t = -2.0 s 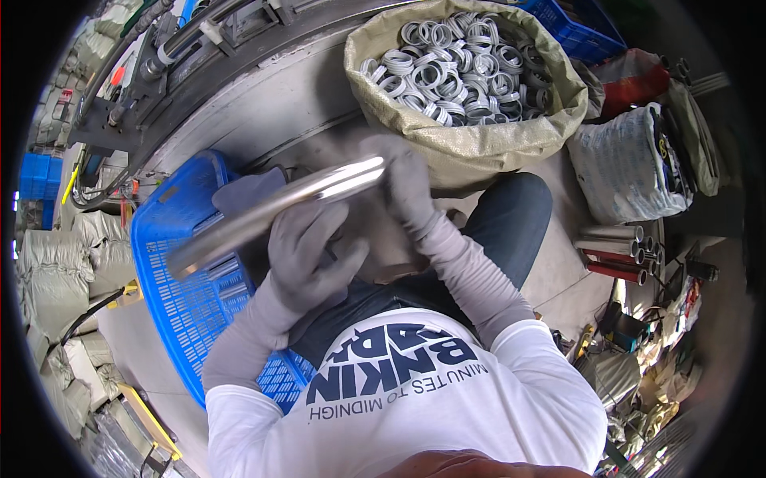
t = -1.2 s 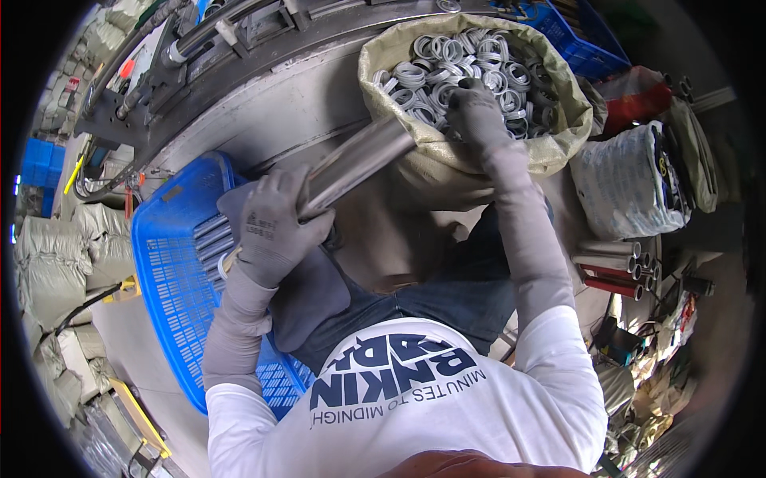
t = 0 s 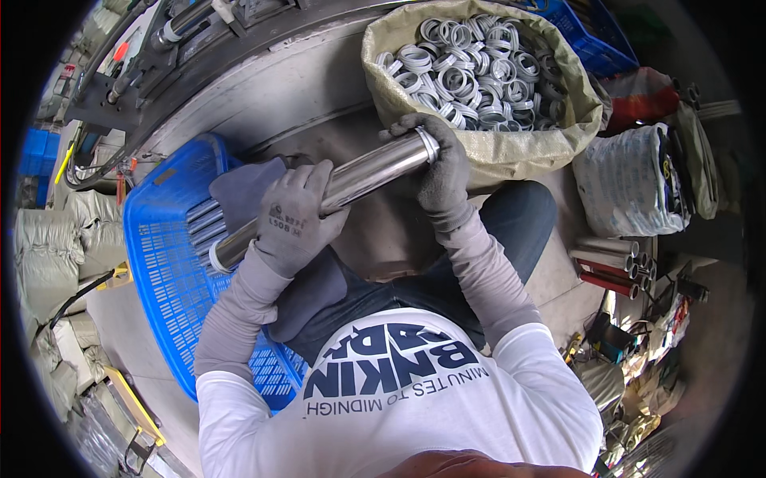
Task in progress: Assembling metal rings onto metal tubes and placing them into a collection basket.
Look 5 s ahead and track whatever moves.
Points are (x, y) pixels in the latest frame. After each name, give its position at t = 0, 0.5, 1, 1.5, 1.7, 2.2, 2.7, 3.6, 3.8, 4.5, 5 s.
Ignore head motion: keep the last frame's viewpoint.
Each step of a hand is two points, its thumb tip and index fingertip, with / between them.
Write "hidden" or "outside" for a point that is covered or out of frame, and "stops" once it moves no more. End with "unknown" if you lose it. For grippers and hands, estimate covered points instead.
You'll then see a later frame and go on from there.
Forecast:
shiny steel tube: (324, 194) (306, 193) (304, 199) (282, 166) (246, 40) outside (211, 5) stops
shiny steel tube: (224, 274) (224, 274) (224, 274) (224, 274) (224, 274) (224, 274) (224, 274) (242, 324) (257, 282) (281, 221) (276, 224)
light gray ring: (217, 258) (210, 273) (207, 275) (180, 240) (144, 135) (175, 30) hidden hidden hidden (158, 46) (158, 46)
light gray ring: (429, 145) (395, 133) (401, 145) (402, 112) outside outside hidden hidden hidden hidden hidden
light gray ring: hidden hidden hidden (477, 138) (463, 113) (443, 145) (484, 137) (378, 157) (381, 153) (380, 178) (363, 183)
left hand: (338, 213)/(330, 166) (304, 216)/(293, 171) (307, 219)/(297, 176) (292, 187)/(283, 137) (257, 61)/(248, 25) outside (183, 181)/(183, 169) (280, 274)/(286, 272) (250, 269)/(247, 266) (341, 218)/(335, 170) (346, 216)/(343, 169)
right hand: (460, 132)/(406, 128) (480, 95)/(495, 79) (498, 119)/(501, 100) (468, 153)/(475, 128) (454, 129)/(458, 97) (449, 150)/(431, 124) (511, 118)/(468, 111) (397, 138)/(384, 129) (394, 126)/(364, 134) (384, 167)/(362, 156) (366, 159)/(353, 165)

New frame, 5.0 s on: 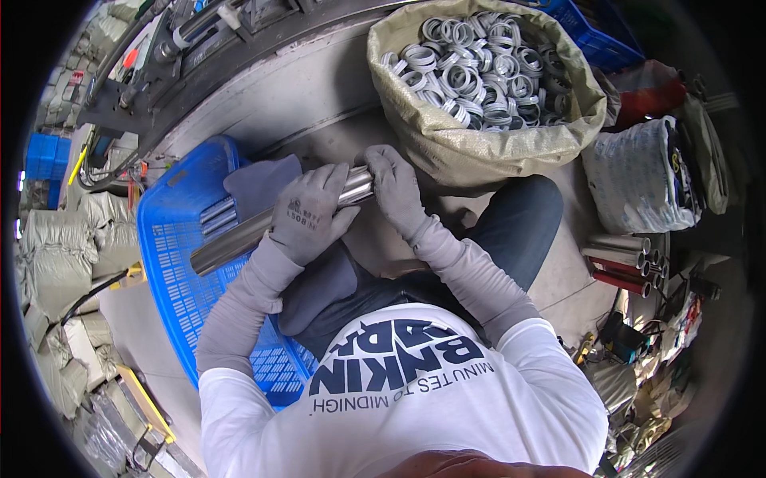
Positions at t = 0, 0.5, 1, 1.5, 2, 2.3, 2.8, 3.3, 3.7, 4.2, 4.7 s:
shiny steel tube: (285, 219) (246, 143) (311, 185) (314, 193) (312, 195) (317, 195) (308, 203) (306, 207) (304, 205) (291, 185) outside
light gray ring: (180, 38) (409, 140) (220, 266) (219, 263) (218, 262) (217, 260) (214, 259) (213, 263) (211, 274) (199, 252) (156, 42)
light gray ring: (371, 179) (85, 185) hidden hidden hidden hidden hidden hidden hidden hidden hidden
light gray ring: hidden hidden hidden (470, 103) (441, 124) (419, 143) (415, 154) (403, 161) (397, 155) (389, 129) hidden
light gray ring: hidden hidden hidden hidden hidden hidden hidden hidden hidden (461, 107) (496, 100)
left hand: (354, 211)/(350, 164) (210, 156)/(215, 123) (322, 202)/(311, 160) (326, 207)/(316, 165) (327, 210)/(314, 166) (326, 210)/(316, 166) (332, 212)/(321, 172) (327, 218)/(318, 174) (305, 231)/(294, 188) (294, 206)/(283, 161) outside
right hand: (373, 155)/(361, 162) (420, 116)/(427, 83) (456, 117)/(452, 94) (473, 116)/(476, 92) (442, 154)/(447, 133) (429, 149)/(412, 114) (420, 136)/(394, 129) (404, 135)/(390, 138) (462, 116)/(455, 103) (463, 123)/(466, 110) (491, 97)/(490, 93)

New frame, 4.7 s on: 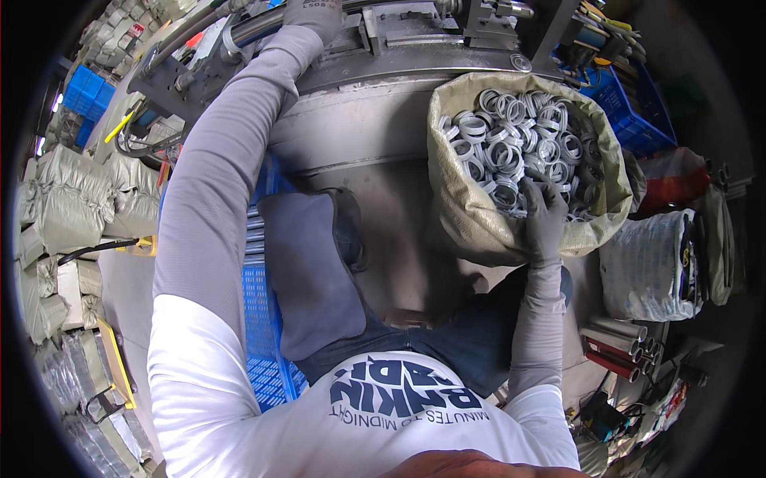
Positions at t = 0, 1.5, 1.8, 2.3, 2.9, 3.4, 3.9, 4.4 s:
shiny steel tube: (329, 6) (282, 42) stops
shiny steel tube: hidden (256, 269) (262, 277) (236, 270) (332, 254) (336, 252) (327, 256) (284, 183)
light gray ring: (230, 38) hidden hidden hidden (252, 49) stops
light gray ring: (534, 186) hidden hidden hidden (435, 236) (434, 234) (421, 239) (429, 223)
left hand: (341, 12)/outside (281, 270)/(281, 263) (303, 280)/(295, 270) (250, 251)/(238, 239) (363, 261)/(365, 231) (368, 260)/(371, 227) (370, 262)/(374, 229) (266, 199)/(270, 162)
right hand: (530, 183)/(529, 178) (541, 193)/(550, 184) (530, 214)/(538, 199) (529, 202)/(532, 181) (436, 221)/(420, 213) (428, 225)/(419, 215) (428, 212)/(408, 217) (463, 194)/(471, 168)

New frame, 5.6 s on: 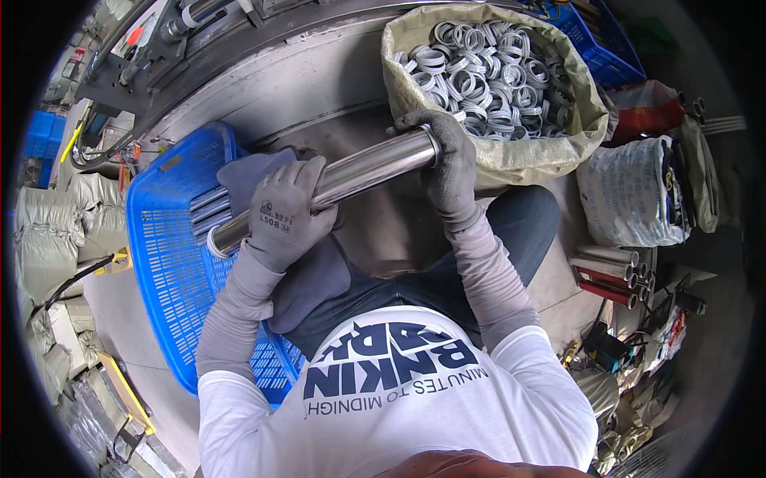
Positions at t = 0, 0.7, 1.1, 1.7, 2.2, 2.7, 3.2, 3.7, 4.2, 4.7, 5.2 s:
shiny steel tube: (323, 188) (322, 196) (331, 196) outside outside outside stops
shiny steel tube: (215, 225) (215, 225) (215, 225) (215, 225) (215, 225) (215, 225) (226, 241) (253, 281) (274, 213) (298, 211) (295, 208)
light gray ring: (215, 243) (216, 256) (219, 251) (157, 40) (176, 25) hidden hidden hidden hidden (192, 15) (192, 15)
light gray ring: (432, 145) (419, 147) (422, 152) outside outside outside outside hidden hidden hidden hidden
light gray ring: hidden hidden (478, 107) (477, 125) (462, 133) (476, 117) (494, 99) (409, 136) (405, 163) (398, 175) (391, 175)
left hand: (325, 207)/(321, 159) (321, 206)/(319, 162) (320, 206)/(318, 163) outside outside (202, 199)/(197, 192) (261, 228)/(259, 222) (240, 243)/(235, 243) (314, 211)/(312, 179) (345, 204)/(342, 179) (351, 204)/(355, 160)
right hand: (435, 132)/(408, 123) (453, 107)/(456, 78) (472, 119)/(475, 110) (472, 133)/(482, 113) (461, 144)/(457, 120) (514, 120)/(522, 99) (488, 90)/(488, 72) (413, 119)/(399, 110) (413, 136)/(387, 143) (405, 154)/(384, 154) (392, 152)/(381, 149)

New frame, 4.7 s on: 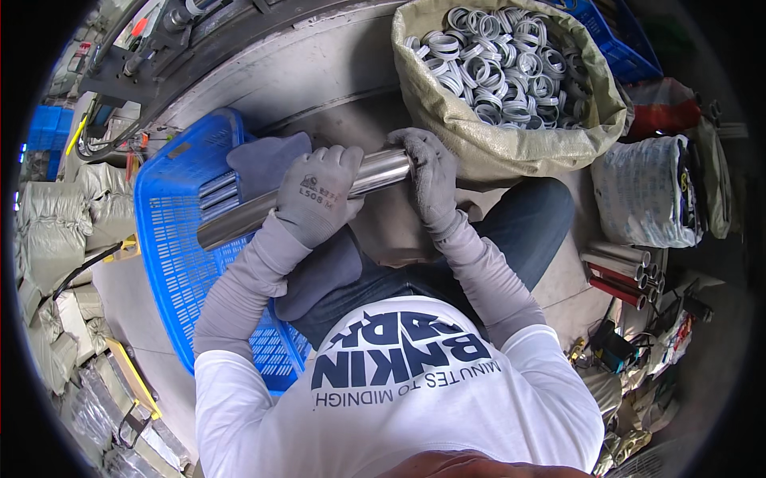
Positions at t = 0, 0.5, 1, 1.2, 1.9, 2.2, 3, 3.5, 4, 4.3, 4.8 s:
shiny steel tube: (305, 198) (301, 195) (201, 89) (259, 33) (327, 171) (327, 172) (329, 181) (324, 182) (298, 153) (277, 73) outside
light gray ring: (409, 163) (403, 163) (390, 110) (338, 142) (222, 237) (221, 238) (220, 234) (219, 235) (193, 226) (169, 156) (188, 4)
light gray ring: hidden hidden hidden (445, 48) (460, 118) (451, 123) (438, 140) (429, 140) (411, 100) (411, 19) outside
left hand: (354, 191)/(351, 166) (361, 192)/(365, 147) (222, 108)/(191, 69) (271, 113)/(256, 72) (334, 188)/(329, 142) (337, 192)/(324, 144) (343, 194)/(337, 152) (341, 197)/(333, 152) (295, 181)/(291, 131) (278, 92)/(273, 47) outside
right hand: (417, 142)/(395, 141) (404, 139)/(392, 135) (451, 62)/(448, 42) (440, 70)/(433, 56) (469, 127)/(462, 93) (450, 136)/(447, 102) (453, 123)/(420, 121) (434, 118)/(414, 114) (488, 83)/(492, 72) (510, 95)/(519, 89) (508, 94)/(512, 76)

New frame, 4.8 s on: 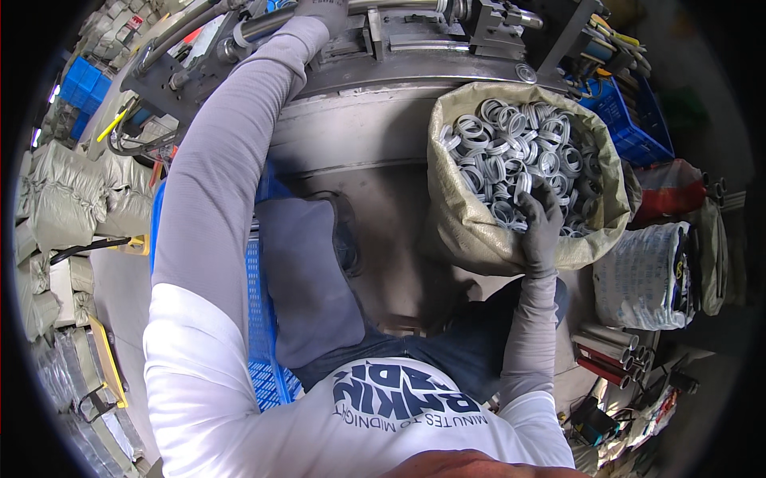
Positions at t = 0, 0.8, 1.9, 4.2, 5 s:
shiny steel tube: hidden (237, 239) (245, 261) hidden (318, 252)
light gray ring: (524, 188) (528, 188) (531, 195) (516, 219) (443, 227)
left hand: (330, 11)/outside (247, 274)/(238, 261) (280, 260)/(281, 260) unknown
right hand: (522, 196)/(529, 175) (509, 200)/(525, 168) (514, 205)/(523, 176) (536, 218)/(518, 195) (458, 225)/(435, 205)

